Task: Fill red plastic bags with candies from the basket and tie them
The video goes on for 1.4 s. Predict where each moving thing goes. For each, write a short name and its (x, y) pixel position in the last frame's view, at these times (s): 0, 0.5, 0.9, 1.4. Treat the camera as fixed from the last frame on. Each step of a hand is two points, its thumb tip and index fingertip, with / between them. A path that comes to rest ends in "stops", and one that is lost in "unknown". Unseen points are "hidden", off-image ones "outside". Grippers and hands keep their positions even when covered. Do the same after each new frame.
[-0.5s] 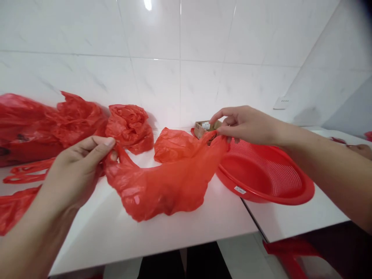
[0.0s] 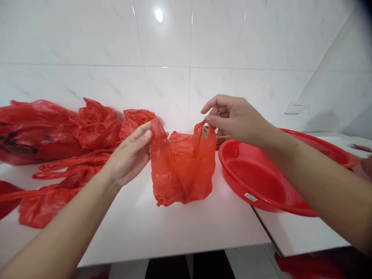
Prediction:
red plastic bag with candies: (183, 170) (175, 187) (174, 180) (173, 186)
left hand: (147, 128)/(156, 127) (177, 141)/(167, 155) (174, 141)/(175, 155) (159, 165)/(169, 162)
right hand: (208, 122)/(207, 116) (175, 141)/(165, 134) (180, 143)/(179, 139) (175, 152)/(167, 150)

